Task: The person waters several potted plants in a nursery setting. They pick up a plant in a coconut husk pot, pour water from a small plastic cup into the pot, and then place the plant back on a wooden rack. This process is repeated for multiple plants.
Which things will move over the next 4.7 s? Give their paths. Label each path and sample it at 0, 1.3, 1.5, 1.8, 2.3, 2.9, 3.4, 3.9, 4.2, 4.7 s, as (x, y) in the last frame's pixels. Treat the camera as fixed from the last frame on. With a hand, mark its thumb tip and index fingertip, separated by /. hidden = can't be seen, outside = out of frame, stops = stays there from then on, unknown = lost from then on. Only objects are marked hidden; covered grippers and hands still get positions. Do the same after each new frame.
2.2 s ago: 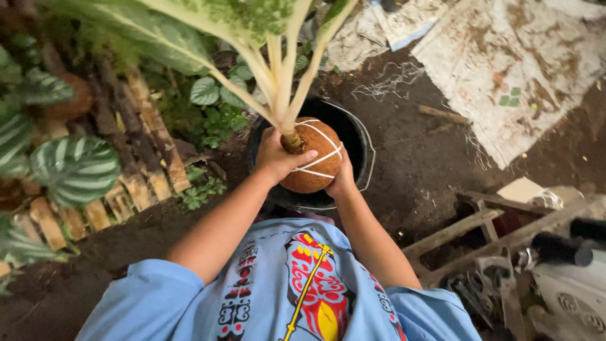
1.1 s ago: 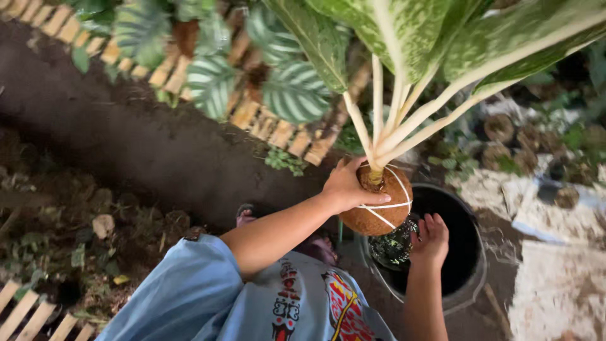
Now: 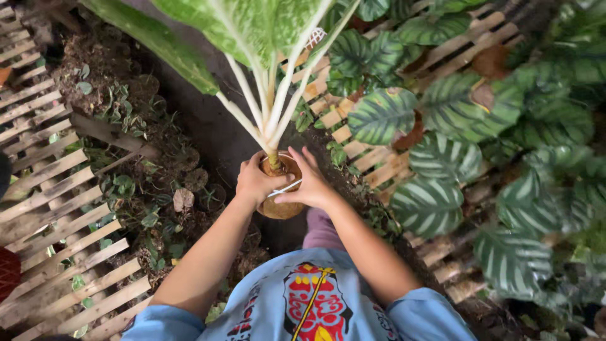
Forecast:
large variegated plant in coconut husk ball: (279, 188) outside outside outside (462, 17) (459, 13) (457, 19) (460, 7) stops
small round black saucer: hidden hidden outside outside outside outside outside outside (423, 5) outside
left hand: (290, 183)/(264, 152) outside outside outside outside outside outside outside outside outside
right hand: (277, 203)/(290, 148) outside outside outside (460, 11)/(490, 33) (454, 8)/(491, 28) (454, 14)/(489, 33) (428, 10)/(434, 4) (414, 25)/(418, 23) outside

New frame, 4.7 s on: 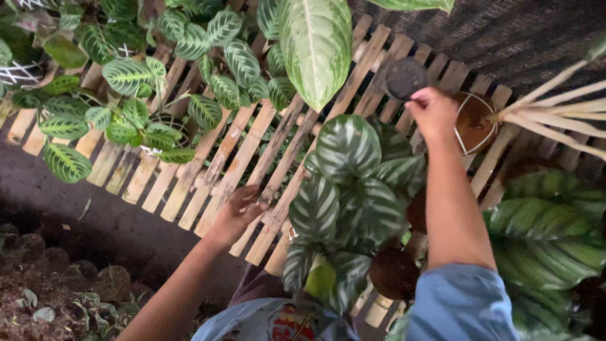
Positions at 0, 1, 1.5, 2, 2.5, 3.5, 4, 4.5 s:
small round black saucer: (404, 79) (233, 333) (145, 240) (142, 182) (170, 163) hidden hidden hidden
small light green prayer plant in white-netted ball: (156, 135) (156, 135) (156, 135) (162, 139) (147, 149) (161, 148) (153, 149) (152, 148)
left hand: (263, 207)/(256, 188) (230, 320)/(236, 310) (141, 255)/(147, 254) (141, 198)/(146, 199) (171, 166)/(175, 171) (171, 162)/(171, 156) (158, 154)/(168, 151) (146, 155)/(154, 153)
right hand: (408, 103)/(414, 97) outside (191, 206)/(196, 171) (164, 153)/(198, 131) (163, 163)/(177, 143) (157, 164)/(171, 144) (150, 163)/(156, 149) (202, 154)/(215, 128)

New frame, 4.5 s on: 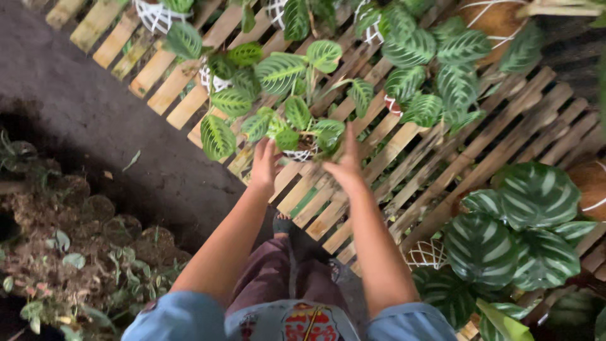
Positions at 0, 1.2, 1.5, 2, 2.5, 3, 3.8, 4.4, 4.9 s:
dark green prayer plant in reddish netted ball: (415, 97) (387, 103) (388, 104) (393, 99) (393, 99) (393, 99) hidden hidden hidden
broad-leaved variegated plant with bud in coconut husk ball: (492, 21) (492, 21) (492, 21) (492, 21) (496, 43) (542, 78) outside outside outside
left hand: (271, 143)/(268, 139) (276, 198)/(277, 192) (276, 200)/(278, 195) (270, 204)/(274, 198) (266, 224)/(268, 218) (288, 217)/(289, 208) (385, 281)/(382, 246) outside outside
right hand: (327, 155)/(349, 132) (356, 116)/(366, 101) (355, 127)/(370, 116) (486, 93)/(510, 84) (509, 8)/(512, 10) (583, 54)/(585, 53) outside outside outside

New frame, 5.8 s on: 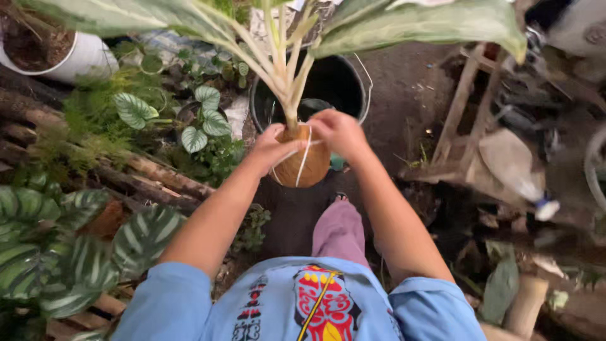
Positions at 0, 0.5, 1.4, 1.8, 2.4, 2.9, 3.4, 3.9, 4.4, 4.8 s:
broad-leaved variegated plant with bud in coconut husk ball: (300, 158) (279, 85) (279, 78) (282, 81) (303, 106) (311, 114) (319, 110) (324, 109) (325, 107) (320, 97)
small clear plastic cup: hidden hidden (311, 156) (313, 133) (312, 61) (314, 64) (321, 65) (319, 62) (316, 55) (349, 100)
left hand: (303, 144)/(290, 129) (280, 72)/(258, 62) (278, 66)/(255, 57) (282, 70)/(253, 62) (309, 89)/(284, 71) (305, 90)/(279, 73) (304, 90)/(276, 73) (303, 89)/(274, 73) (303, 87)/(273, 71) (305, 84)/(272, 67)
right hand: (311, 124)/(316, 123) (307, 142)/(309, 120) (305, 146)/(298, 132) (318, 140)/(305, 128) (314, 76)/(314, 46) (311, 74)/(319, 51) (319, 75)/(324, 51) (318, 76)/(319, 46) (309, 68)/(313, 39) (345, 105)/(354, 81)

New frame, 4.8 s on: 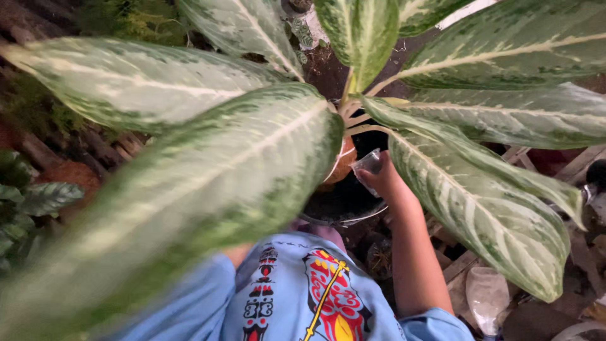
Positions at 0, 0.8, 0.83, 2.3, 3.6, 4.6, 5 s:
broad-leaved variegated plant with bud in coconut husk ball: (341, 161) (330, 153) (331, 154) (344, 174) (327, 156) (346, 172) (355, 123)
small clear plastic cup: (368, 170) hidden hidden (360, 167) hidden (363, 158) (365, 160)
left hand: (332, 143)/(306, 105) (338, 155)/(315, 119) (338, 156)/(316, 119) (332, 160)/(317, 120) (334, 157)/(312, 120) (326, 152)/(304, 111) (325, 151)/(305, 111)
right hand: (362, 175)/(384, 153) (346, 142)/(365, 136) (348, 143)/(365, 136) (353, 173)/(367, 154) (344, 130)/(352, 122) (362, 165)/(372, 145) (359, 168)/(366, 149)

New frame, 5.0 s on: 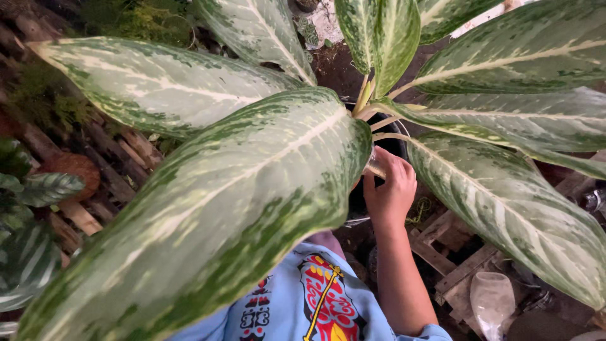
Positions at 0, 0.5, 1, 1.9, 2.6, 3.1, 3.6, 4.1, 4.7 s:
broad-leaved variegated plant with bud in coconut husk ball: (360, 128) (362, 129) (337, 170) (337, 166) (341, 178) (335, 175) (333, 173) (333, 168) (328, 161)
small clear plastic cup: (375, 164) (380, 166) hidden hidden (367, 160) (359, 162) (370, 159) hidden hidden
left hand: (330, 158)/(307, 117) (332, 158)/(311, 119) (338, 157)/(321, 118) (340, 161)/(330, 129) (343, 159)/(327, 123) (344, 156)/(325, 122) (342, 164)/(324, 126) (338, 164)/(310, 124) (335, 162)/(308, 125)
right hand: (368, 172)/(376, 152) (369, 172)/(374, 150) (359, 145)/(364, 136) (358, 141)/(363, 127) (369, 167)/(376, 149) (363, 173)/(372, 154) (376, 173)/(383, 151) (348, 137)/(352, 131) (344, 134)/(351, 121)

